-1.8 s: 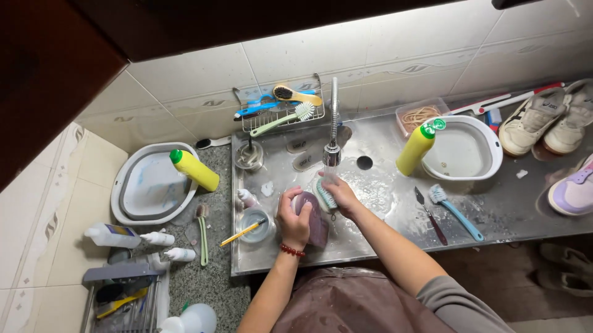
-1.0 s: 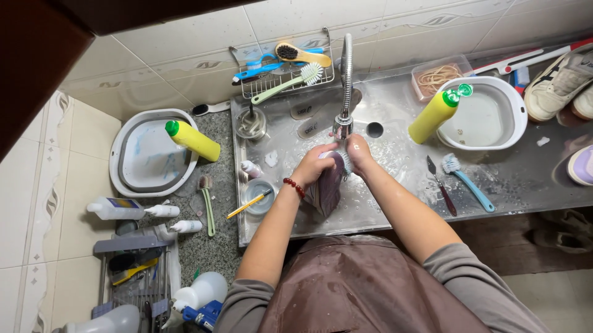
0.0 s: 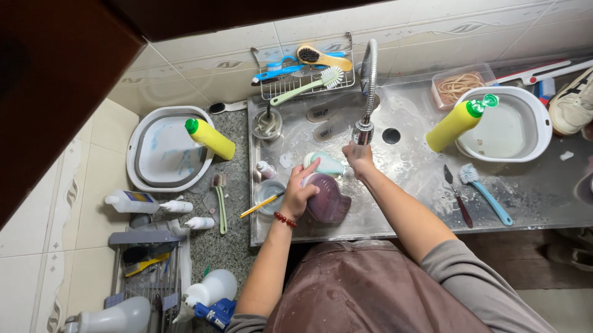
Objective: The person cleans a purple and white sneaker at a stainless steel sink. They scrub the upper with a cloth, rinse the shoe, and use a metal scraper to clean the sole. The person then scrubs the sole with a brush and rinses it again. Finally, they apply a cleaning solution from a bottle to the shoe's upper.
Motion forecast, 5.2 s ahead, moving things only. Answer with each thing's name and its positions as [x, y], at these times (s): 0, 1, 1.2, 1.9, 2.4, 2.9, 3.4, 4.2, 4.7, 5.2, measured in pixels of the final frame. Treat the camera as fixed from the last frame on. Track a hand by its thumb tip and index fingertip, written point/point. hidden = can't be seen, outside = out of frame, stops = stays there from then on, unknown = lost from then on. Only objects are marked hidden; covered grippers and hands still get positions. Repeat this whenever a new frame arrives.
purple and white sneaker: [327, 199] [328, 201] [326, 200] [329, 201] [330, 201] [330, 200] [330, 204] [334, 201] [337, 200] [341, 199]
white scrub brush with teal bristles: [325, 164] [326, 167] [326, 164] [328, 166] [334, 165] [332, 164] [331, 169] [337, 167] [338, 164] [344, 163]
left hand: [316, 190]/[318, 160] [320, 191]/[321, 163] [320, 190]/[321, 162] [320, 191]/[321, 161] [326, 190]/[328, 162] [325, 189]/[327, 163] [323, 187]/[325, 161] [328, 185]/[331, 160] [327, 184]/[329, 159] [332, 184]/[335, 158]
right hand: [343, 147]/[347, 149] [353, 153]/[351, 155] [357, 151]/[360, 157] [358, 155]/[354, 165] [404, 144]/[399, 146] [433, 173]/[420, 164] [497, 164]/[470, 146] unknown

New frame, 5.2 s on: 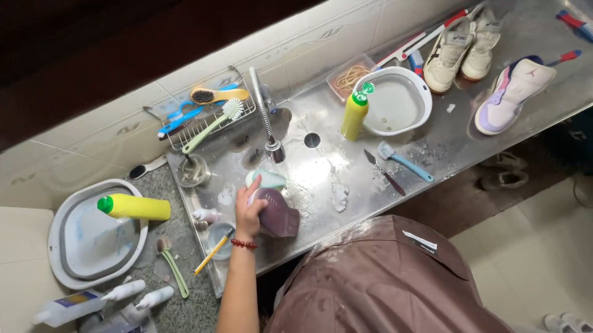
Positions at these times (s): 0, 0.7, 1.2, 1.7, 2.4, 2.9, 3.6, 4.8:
purple and white sneaker: [276, 213] [269, 209] [267, 215] [270, 196] [281, 191] [278, 189] [285, 201] [275, 202]
white scrub brush with teal bristles: [267, 179] [264, 173] [281, 182] [288, 175] [294, 182] [290, 184] [276, 180] [274, 181]
left hand: [263, 203]/[258, 178] [261, 196]/[256, 170] [257, 195]/[260, 177] [234, 190]/[238, 177] [251, 174]/[260, 166] [257, 173]/[258, 165] [259, 180]/[264, 169] [251, 181]/[257, 167]
right hand: [550, 134]/[540, 117] [423, 183]/[409, 164] [280, 179]/[269, 171] [287, 157]/[281, 148] [292, 196]/[288, 170] [286, 196]/[287, 171] [273, 196]/[269, 168] [267, 191]/[276, 161]

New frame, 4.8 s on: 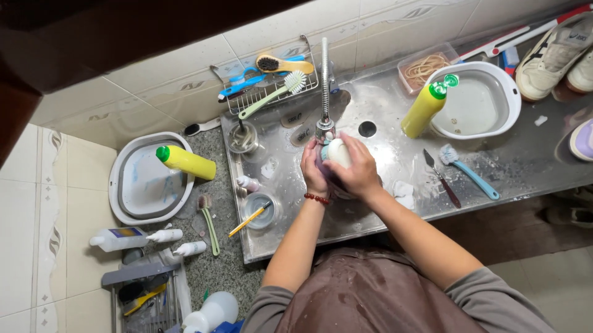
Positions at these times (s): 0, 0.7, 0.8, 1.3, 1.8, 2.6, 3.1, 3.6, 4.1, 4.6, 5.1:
purple and white sneaker: [331, 176] [346, 189] [343, 177] [339, 185] [336, 171] [328, 163] [330, 169] [326, 174] [338, 178] [340, 174] [328, 178]
white scrub brush with teal bristles: [336, 154] [339, 157] [340, 168] [331, 165] [329, 161] [342, 164] [362, 162] [342, 162] [357, 165] [361, 157] [356, 156]
left hand: [310, 150]/[318, 137] [327, 158]/[337, 153] [326, 156]/[340, 148] [318, 157]/[333, 152] [304, 148]/[317, 146] [298, 153]/[306, 142] [292, 161]/[298, 151] [294, 167]/[299, 157] [311, 174]/[316, 163] [308, 171]/[312, 163] [290, 178]/[294, 168]
right hand: [327, 162]/[342, 133] [333, 170]/[344, 141] [334, 184]/[340, 155] [328, 180]/[331, 151] [322, 174]/[330, 148] [333, 171]/[345, 149] [354, 166]/[363, 148] [333, 169]/[342, 152] [349, 170]/[358, 151] [355, 165]/[361, 144] [345, 162]/[357, 145]

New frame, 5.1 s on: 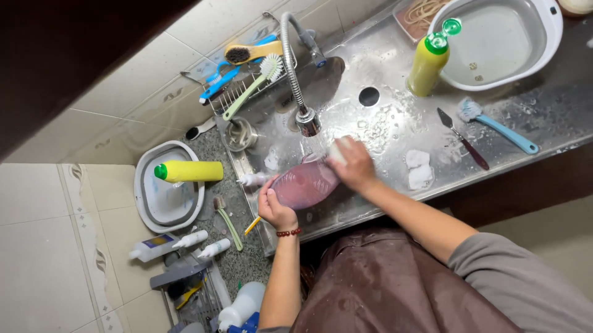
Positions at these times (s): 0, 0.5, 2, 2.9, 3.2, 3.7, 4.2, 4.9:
purple and white sneaker: [310, 182] [307, 178] [333, 197] [322, 206] [318, 201] [323, 188] [338, 193] [344, 184]
white scrub brush with teal bristles: [337, 153] [324, 165] [322, 158] [321, 162] [321, 165] [314, 160] [321, 172] [314, 182]
left hand: [270, 190]/[273, 178] [263, 185]/[269, 175] [319, 176]/[312, 138] [316, 198]/[309, 148] [305, 197]/[299, 152] [311, 184]/[293, 147] [325, 196]/[306, 162] [320, 192]/[302, 162]
right hand: [327, 161]/[337, 140] [318, 175]/[321, 153] [316, 169]/[327, 141] [315, 157]/[326, 135] [316, 166]/[326, 147] [308, 174]/[316, 150] [313, 183]/[313, 157] [307, 194]/[303, 170]

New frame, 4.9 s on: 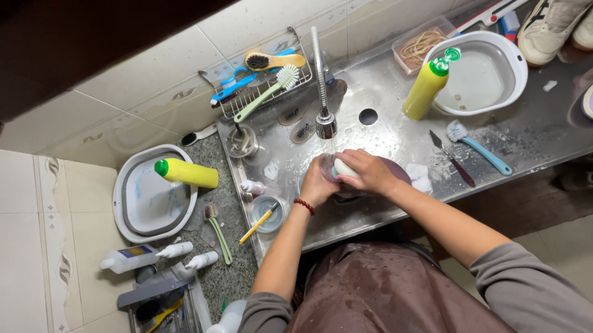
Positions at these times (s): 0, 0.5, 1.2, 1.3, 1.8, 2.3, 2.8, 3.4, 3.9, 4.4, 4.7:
purple and white sneaker: [365, 178] [360, 182] [331, 176] [338, 174] [340, 168] [338, 171] [346, 173] [333, 174] [339, 181] [387, 131] [392, 132]
white scrub brush with teal bristles: [345, 167] [337, 169] [348, 154] [380, 152] [374, 148] [351, 156] [333, 155] [358, 163] [371, 149] [384, 136] [384, 136]
left hand: [340, 184]/[324, 154] [337, 195]/[320, 167] [322, 197]/[298, 171] [323, 195]/[300, 171] [332, 191]/[303, 171] [338, 192]/[309, 173] [340, 196]/[312, 175] [332, 189]/[300, 181] [320, 185]/[297, 183] [327, 140]/[335, 137] [334, 142]/[334, 134]
right hand: [336, 180]/[335, 155] [328, 176]/[333, 154] [340, 159]/[348, 140] [366, 157]/[375, 142] [365, 154]/[370, 137] [353, 159]/[356, 140] [329, 169]/[322, 149] [354, 174]/[349, 151] [375, 145]/[376, 123] [427, 97]/[423, 90] [438, 110]/[431, 102]

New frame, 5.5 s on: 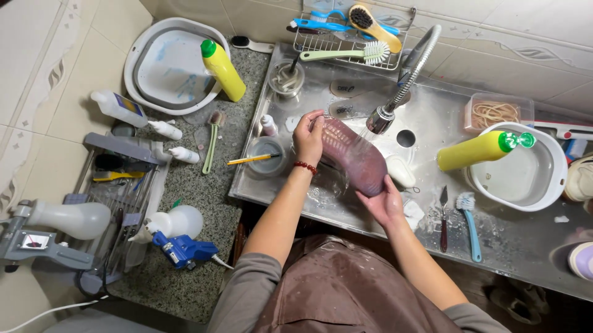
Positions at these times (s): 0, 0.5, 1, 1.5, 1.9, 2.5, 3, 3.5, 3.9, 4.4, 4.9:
purple and white sneaker: [350, 155] [325, 142] [340, 137] [380, 144] [395, 158] [407, 165] [409, 174] [412, 178] [395, 176] [385, 168] [390, 167]
left hand: [321, 117]/[322, 112] [290, 129]/[281, 114] [293, 133]/[297, 120] [326, 132]/[337, 134] [339, 133]/[353, 134] [349, 143]/[359, 142] [364, 161]/[371, 152] [371, 149]/[384, 143] [355, 131]/[361, 130] [345, 123]/[355, 137] [350, 148]/[355, 144]
right hand: [387, 174]/[372, 168] [369, 146]/[354, 139] [393, 133]/[385, 130] [448, 154]/[442, 144] [457, 181]/[454, 169] [466, 189]/[456, 186] [456, 193]/[442, 190] [454, 201]/[452, 194] [434, 203]/[446, 189] [433, 194]/[438, 183] [439, 187]/[450, 173]

